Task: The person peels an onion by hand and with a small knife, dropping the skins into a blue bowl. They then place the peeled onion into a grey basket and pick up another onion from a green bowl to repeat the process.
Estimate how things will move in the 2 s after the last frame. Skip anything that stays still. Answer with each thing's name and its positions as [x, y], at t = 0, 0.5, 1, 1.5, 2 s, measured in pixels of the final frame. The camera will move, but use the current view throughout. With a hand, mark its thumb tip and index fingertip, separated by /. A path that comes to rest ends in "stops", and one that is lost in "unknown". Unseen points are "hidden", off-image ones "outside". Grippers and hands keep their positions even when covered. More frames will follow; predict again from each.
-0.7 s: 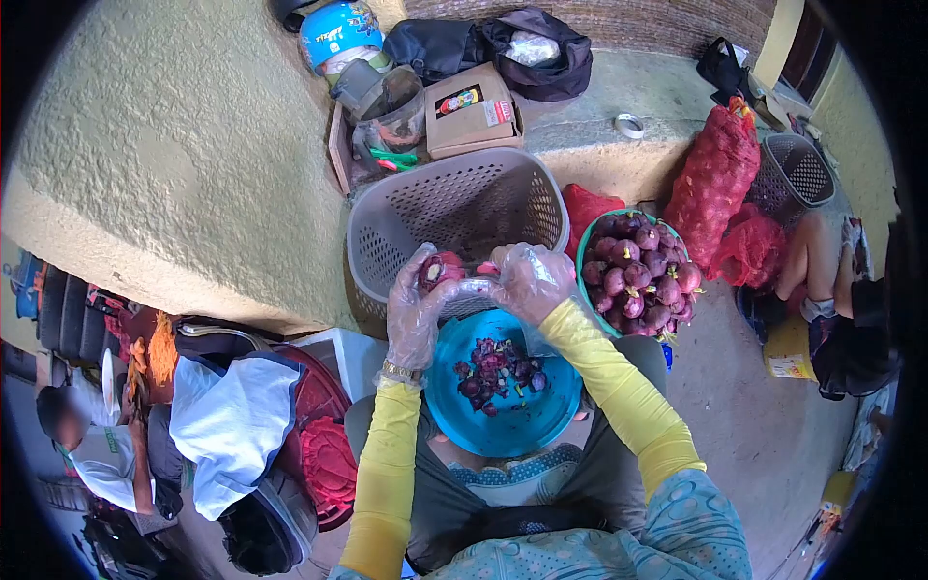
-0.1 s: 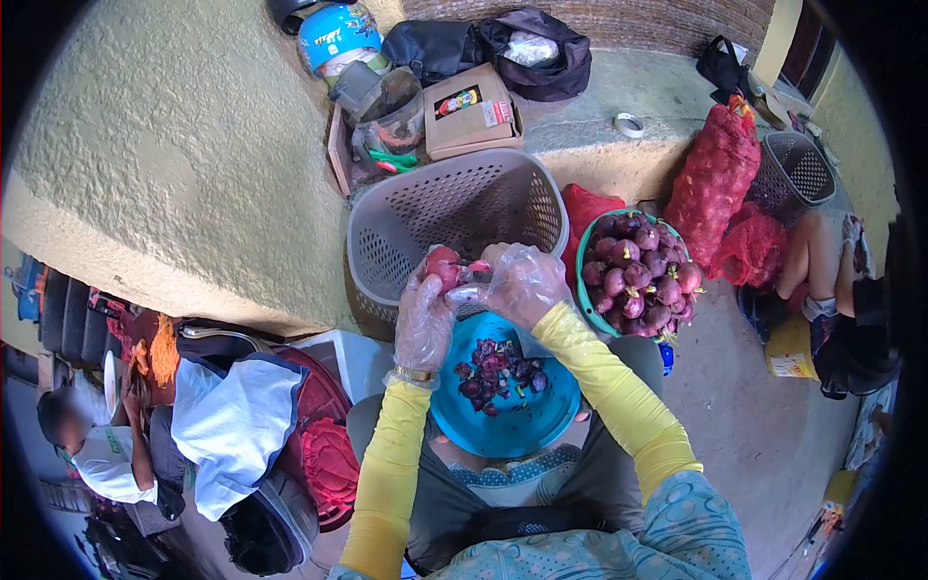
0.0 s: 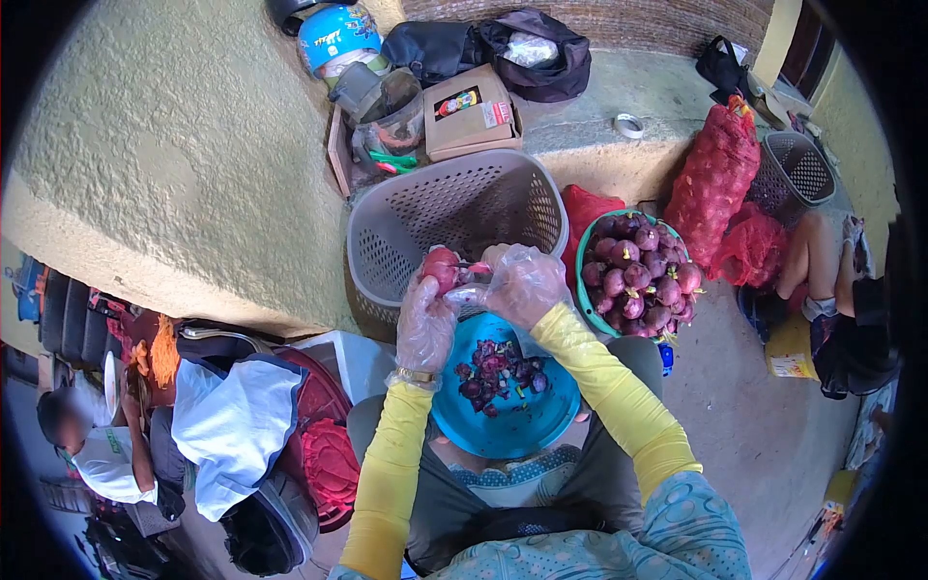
left hand: [428, 280]/[439, 256] [424, 285]/[441, 248] [439, 309]/[427, 244] [444, 316]/[427, 245] [443, 319]/[427, 245]
right hand: [456, 296]/[493, 270] [456, 296]/[496, 274] [464, 306]/[502, 276] [460, 314]/[491, 282] [460, 309]/[491, 293]

